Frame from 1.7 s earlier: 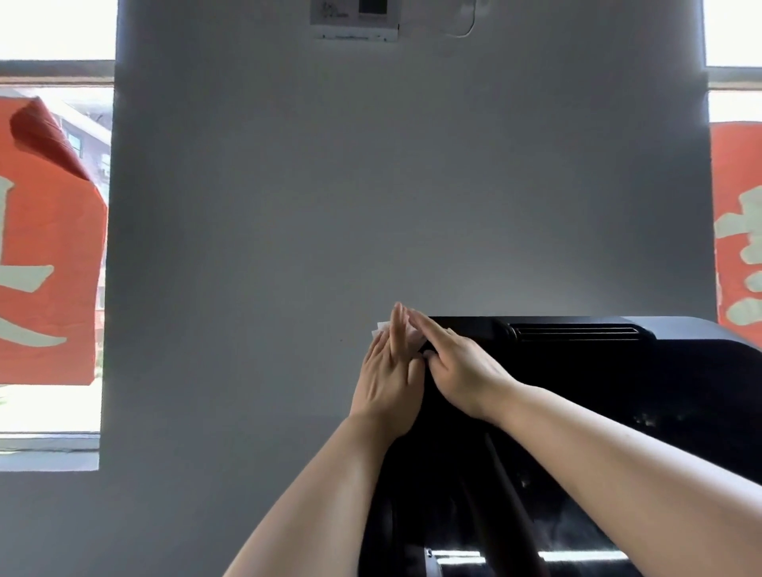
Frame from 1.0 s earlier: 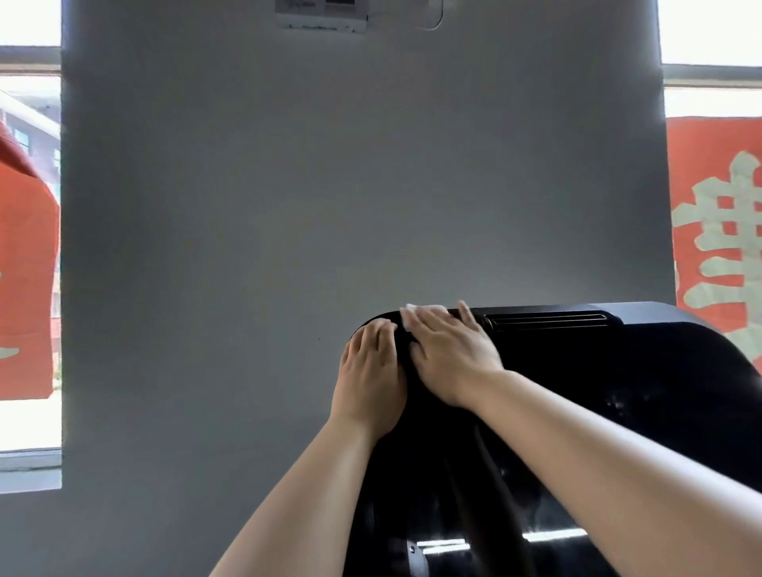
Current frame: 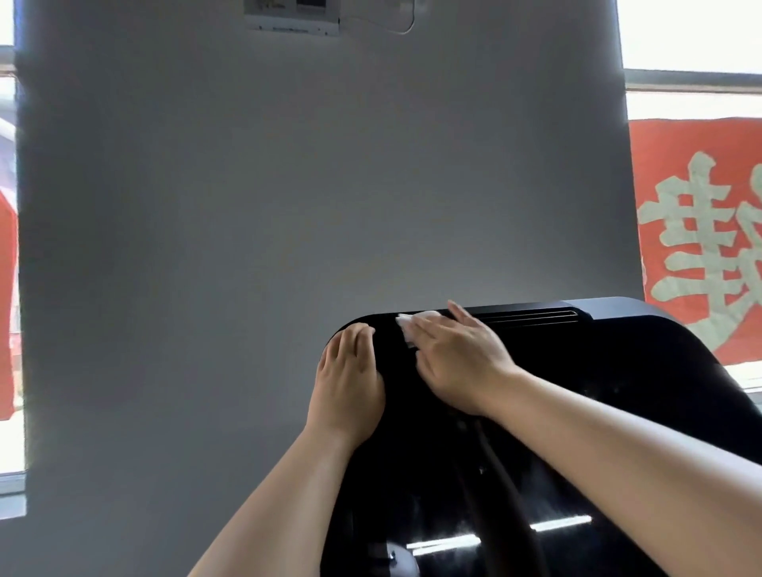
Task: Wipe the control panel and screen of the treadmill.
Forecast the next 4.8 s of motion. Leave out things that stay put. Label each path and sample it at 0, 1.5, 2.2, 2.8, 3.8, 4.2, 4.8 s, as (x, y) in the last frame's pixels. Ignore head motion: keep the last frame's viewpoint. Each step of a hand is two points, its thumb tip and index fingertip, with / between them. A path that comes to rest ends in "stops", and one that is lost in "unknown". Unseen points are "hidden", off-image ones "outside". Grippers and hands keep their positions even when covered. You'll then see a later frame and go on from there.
small white wipe: (417, 325) (482, 306) (551, 305) (588, 297) (664, 307) (635, 295) (668, 306)
left hand: (371, 353)/(367, 316) (443, 353)/(451, 310) (448, 354)/(453, 307) (590, 363)/(588, 304) (605, 336)/(605, 292) (605, 335)/(602, 293) (605, 340)/(598, 296)
right hand: (413, 343)/(400, 308) (460, 325)/(449, 308) (545, 328)/(520, 298) (583, 309)/(562, 289) (655, 329)/(629, 301) (625, 308)/(599, 292) (656, 322)/(637, 294)

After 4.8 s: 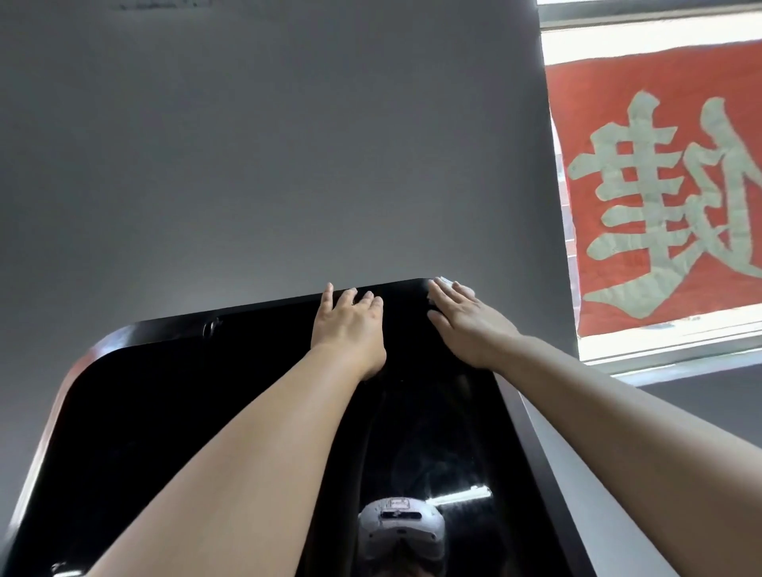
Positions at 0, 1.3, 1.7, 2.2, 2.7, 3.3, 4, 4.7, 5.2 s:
small white wipe: (450, 287) (508, 377) (492, 339) (512, 394) outside outside outside outside outside
left hand: (365, 329)/(376, 282) (397, 346)/(410, 283) (467, 434)/(469, 370) (506, 530)/(483, 441) outside outside outside outside outside
right hand: (429, 306)/(428, 275) (486, 419)/(505, 360) (466, 374)/(483, 328) (484, 436)/(501, 378) outside/(589, 573) outside outside outside outside

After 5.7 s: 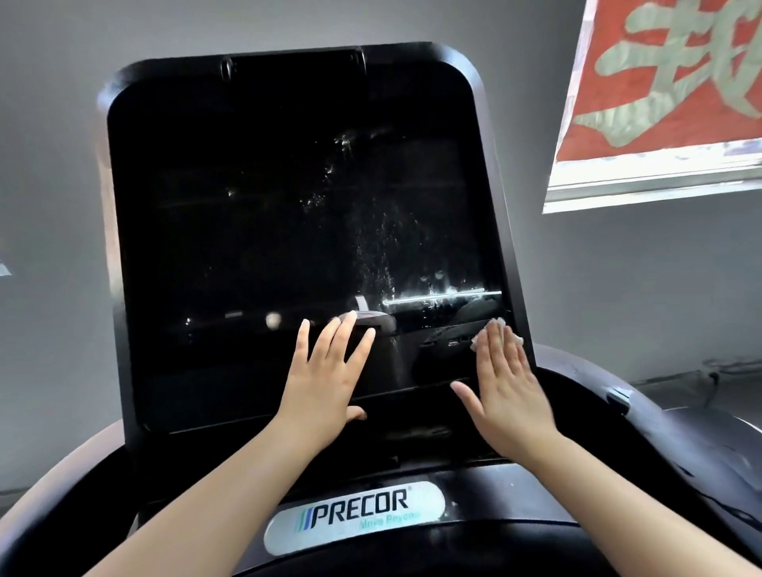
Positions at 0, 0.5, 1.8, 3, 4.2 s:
small white wipe: (494, 335) (479, 343) (448, 353) (499, 336) (373, 330)
left hand: (372, 397)/(369, 316) (370, 397)/(368, 315) (370, 397)/(366, 320) (375, 397)/(369, 321) (232, 484)/(209, 387)
right hand: (455, 378)/(488, 323) (453, 384)/(473, 332) (459, 374)/(461, 347) (455, 375)/(493, 332) (333, 382)/(370, 332)

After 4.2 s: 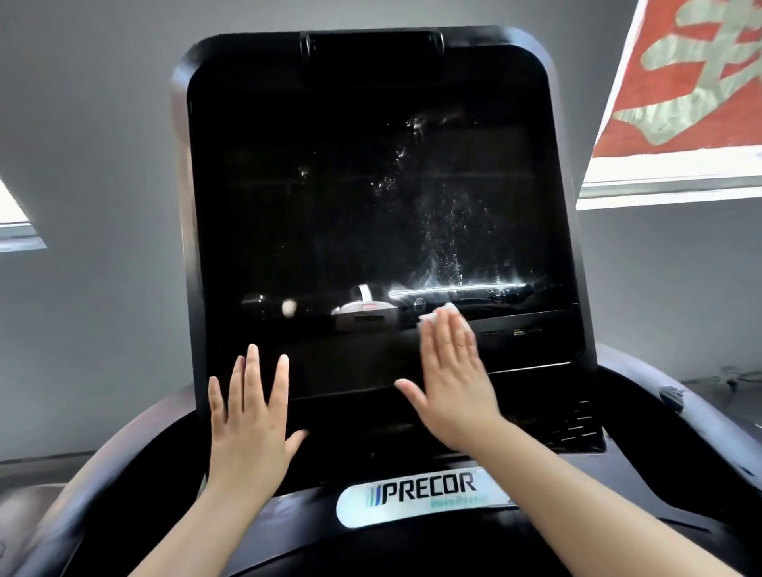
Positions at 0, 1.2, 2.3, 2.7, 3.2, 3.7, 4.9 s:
small white wipe: (439, 315) (261, 367) (234, 345) (224, 292) (246, 335) (268, 351) (420, 269)
left hand: (296, 458)/(277, 364) (231, 436)/(191, 366) (184, 434)/(181, 355) (198, 393)/(182, 329) (240, 395)/(194, 326) (246, 400)/(199, 328) (351, 379)/(332, 295)
right hand: (401, 365)/(434, 318) (254, 447)/(259, 378) (227, 417)/(224, 357) (209, 356)/(218, 298) (233, 400)/(243, 350) (265, 412)/(259, 363) (386, 300)/(417, 264)

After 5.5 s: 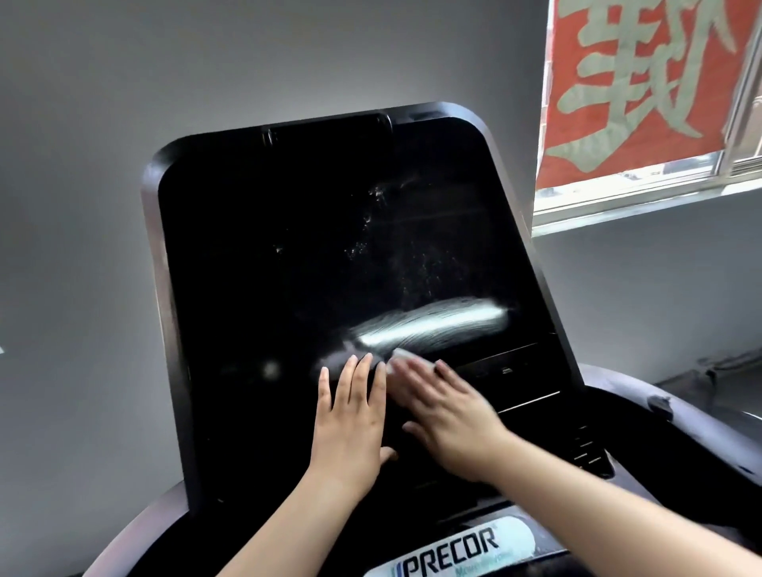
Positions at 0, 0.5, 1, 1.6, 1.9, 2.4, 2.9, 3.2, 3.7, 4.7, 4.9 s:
small white wipe: (410, 363) (516, 326) (494, 275) (474, 300) (496, 324) (482, 312) (451, 162) (479, 209) (489, 226) (435, 125) (403, 134)
left hand: (396, 431)/(374, 346) (441, 431)/(425, 346) (444, 423)/(412, 338) (460, 380)/(428, 322) (495, 331)/(477, 299) (516, 363)/(487, 328) (477, 186)/(460, 153) (506, 241)/(492, 204) (508, 258)/(504, 230) (448, 157)/(444, 114) (421, 164)/(405, 124)
right hand: (406, 422)/(397, 373) (510, 360)/(509, 333) (462, 311)/(481, 269) (475, 344)/(466, 302) (508, 318)/(481, 311) (504, 239)/(495, 214) (510, 234)/(503, 201) (519, 231)/(509, 201) (520, 216)/(502, 190) (490, 192)/(493, 162) (486, 195)/(495, 161)

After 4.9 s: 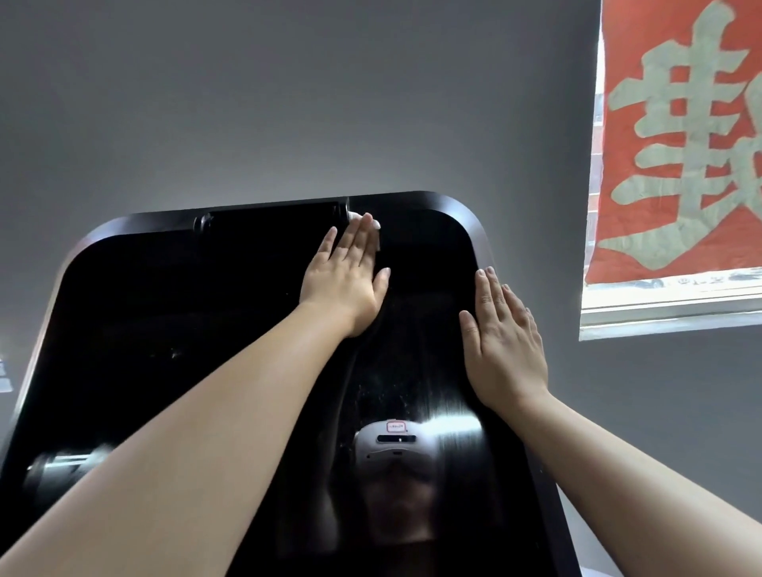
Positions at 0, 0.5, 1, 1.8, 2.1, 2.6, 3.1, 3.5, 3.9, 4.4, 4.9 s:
small white wipe: (363, 226) (456, 330) (435, 276) (499, 551) (453, 352) (517, 411) (514, 365) (544, 432) (497, 317) (478, 389) (419, 337)
left hand: (384, 263)/(368, 215) (486, 379)/(487, 334) (442, 301)/(451, 261) outside (475, 392)/(477, 334) (536, 483)/(534, 422) (546, 424)/(530, 371) (546, 496)/(524, 465) (524, 373)/(512, 315) (490, 442)/(498, 375) (439, 396)/(430, 341)
right hand: (465, 310)/(482, 267) (480, 312)/(481, 270) (479, 309)/(479, 270) (497, 352)/(492, 313) (519, 342)/(495, 326) (553, 370)/(527, 357) (560, 378)/(524, 366) (591, 363)/(537, 370) (612, 363)/(551, 374) (543, 374)/(523, 355) (449, 383)/(464, 326)

